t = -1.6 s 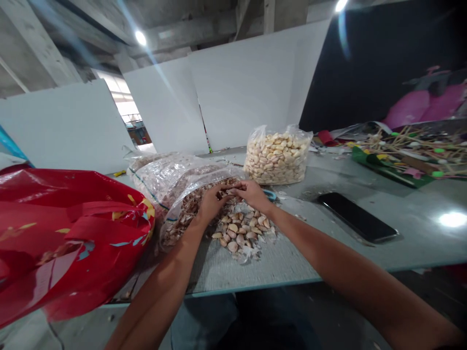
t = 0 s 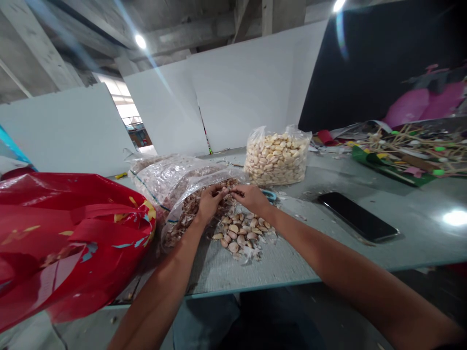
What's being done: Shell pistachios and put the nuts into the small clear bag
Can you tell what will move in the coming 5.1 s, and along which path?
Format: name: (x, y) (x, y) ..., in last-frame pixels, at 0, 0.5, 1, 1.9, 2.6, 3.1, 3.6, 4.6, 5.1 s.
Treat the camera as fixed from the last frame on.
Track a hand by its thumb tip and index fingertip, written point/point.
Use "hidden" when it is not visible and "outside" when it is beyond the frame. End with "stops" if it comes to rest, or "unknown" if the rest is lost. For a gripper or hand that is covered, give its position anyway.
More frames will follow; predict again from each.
right hand: (232, 194)/(229, 191) (233, 195)/(232, 196) (232, 194)/(232, 195) (242, 184)/(242, 185) (232, 192)/(230, 190) (233, 191)/(228, 188) (234, 191)/(231, 190) (235, 192)/(234, 192) (239, 187)/(239, 187)

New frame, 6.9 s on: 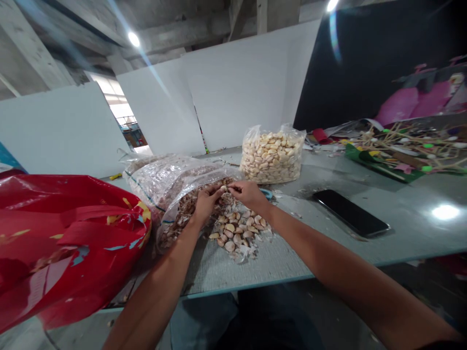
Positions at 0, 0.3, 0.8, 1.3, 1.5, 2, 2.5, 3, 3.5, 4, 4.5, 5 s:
left hand: (226, 189)/(225, 186) (226, 190)/(227, 188) (227, 191)/(227, 189) (227, 192)/(224, 187) (226, 190)/(224, 184) (229, 195)/(230, 187) (228, 193)/(226, 186) (228, 194)/(227, 185) (230, 197)/(229, 189) (230, 199)/(228, 186) (225, 195)/(222, 191) (226, 197)/(224, 190)
right hand: (229, 190)/(225, 189) (230, 190)/(225, 189) (231, 191)/(227, 191) (232, 187)/(230, 186) (231, 189)/(230, 189) (228, 193)/(228, 193) (234, 182)/(235, 184) (230, 187)/(229, 186) (229, 191)/(232, 193) (230, 189)/(230, 191) (227, 192)/(224, 194) (229, 194)/(225, 193)

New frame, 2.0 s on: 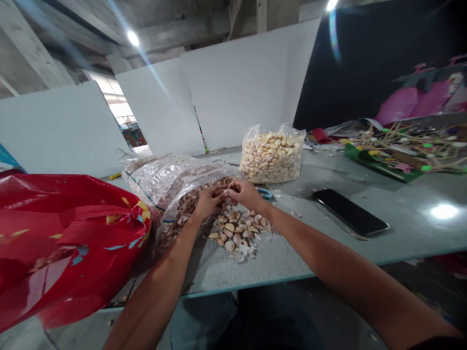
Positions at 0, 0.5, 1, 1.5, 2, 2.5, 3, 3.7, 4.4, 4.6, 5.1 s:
left hand: (229, 195)/(230, 187) (227, 193)/(226, 186) (228, 193)/(227, 185) (229, 196)/(229, 188) (230, 199)/(228, 186) (225, 194)/(222, 191) (226, 197)/(224, 190) (227, 194)/(225, 185) (221, 187)/(223, 184) (225, 190)/(228, 192) (227, 193)/(224, 193)
right hand: (228, 193)/(228, 193) (234, 182)/(235, 183) (230, 186)/(229, 186) (229, 191)/(232, 192) (229, 189)/(229, 190) (227, 192)/(223, 194) (229, 194)/(225, 192) (230, 187)/(229, 187) (230, 188)/(227, 182) (226, 192)/(223, 189) (231, 188)/(229, 189)

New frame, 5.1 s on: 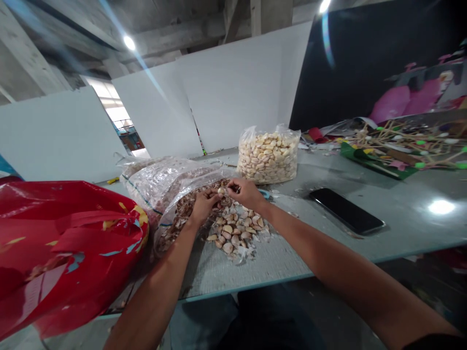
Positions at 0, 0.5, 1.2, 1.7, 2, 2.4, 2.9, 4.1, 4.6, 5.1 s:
pale garlic clove: (221, 192) (222, 193) (223, 196) (266, 124) hidden hidden hidden hidden hidden hidden
brown-skinned garlic clove: hidden hidden hidden hidden hidden hidden hidden (221, 218) (216, 195) (216, 198)
left hand: (224, 195)/(221, 195) (227, 198)/(221, 197) (229, 202)/(224, 203) (216, 188)/(220, 195) (213, 187)/(212, 200) (216, 189)/(213, 197) (218, 191)/(219, 196) (214, 190)/(212, 187) (219, 197)/(221, 190) (222, 199)/(223, 195)
right hand: (228, 191)/(226, 191) (227, 193)/(223, 192) (222, 197)/(222, 197) (260, 120)/(264, 124) (257, 116)/(255, 118) (233, 216)/(224, 216) (227, 207)/(223, 205) (229, 215)/(219, 222) (222, 195)/(222, 193) (221, 199)/(219, 195)

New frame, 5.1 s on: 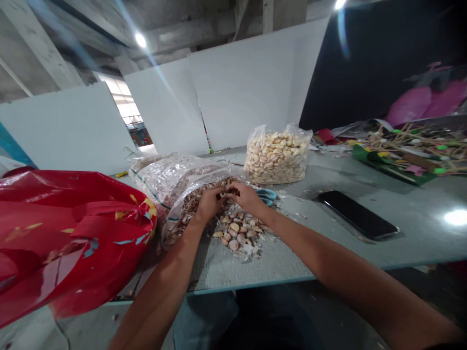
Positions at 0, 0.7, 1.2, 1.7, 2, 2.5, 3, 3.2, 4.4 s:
right hand: (229, 196)/(226, 192) (228, 193)/(226, 190) (229, 193)/(226, 190) (229, 191)/(226, 189) (230, 189)/(227, 187) (231, 186)/(229, 185) (236, 183)/(232, 182) (235, 186)/(231, 184) (229, 192)/(225, 186)

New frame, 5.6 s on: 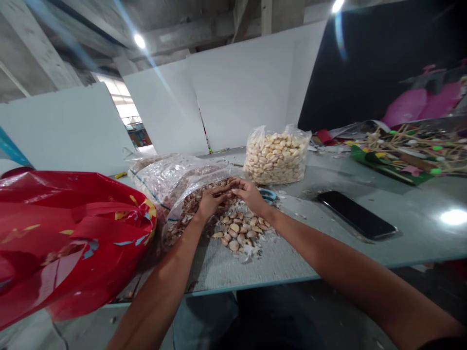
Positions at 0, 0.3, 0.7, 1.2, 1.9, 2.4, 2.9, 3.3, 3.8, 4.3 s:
right hand: (232, 191)/(230, 187) (231, 190)/(228, 191) (231, 194)/(229, 197) (232, 193)/(229, 192) (226, 194)/(225, 190) (228, 193)/(226, 190) (228, 194)/(226, 191) (231, 195)/(228, 194) (232, 191)/(227, 190) (234, 188)/(227, 186)

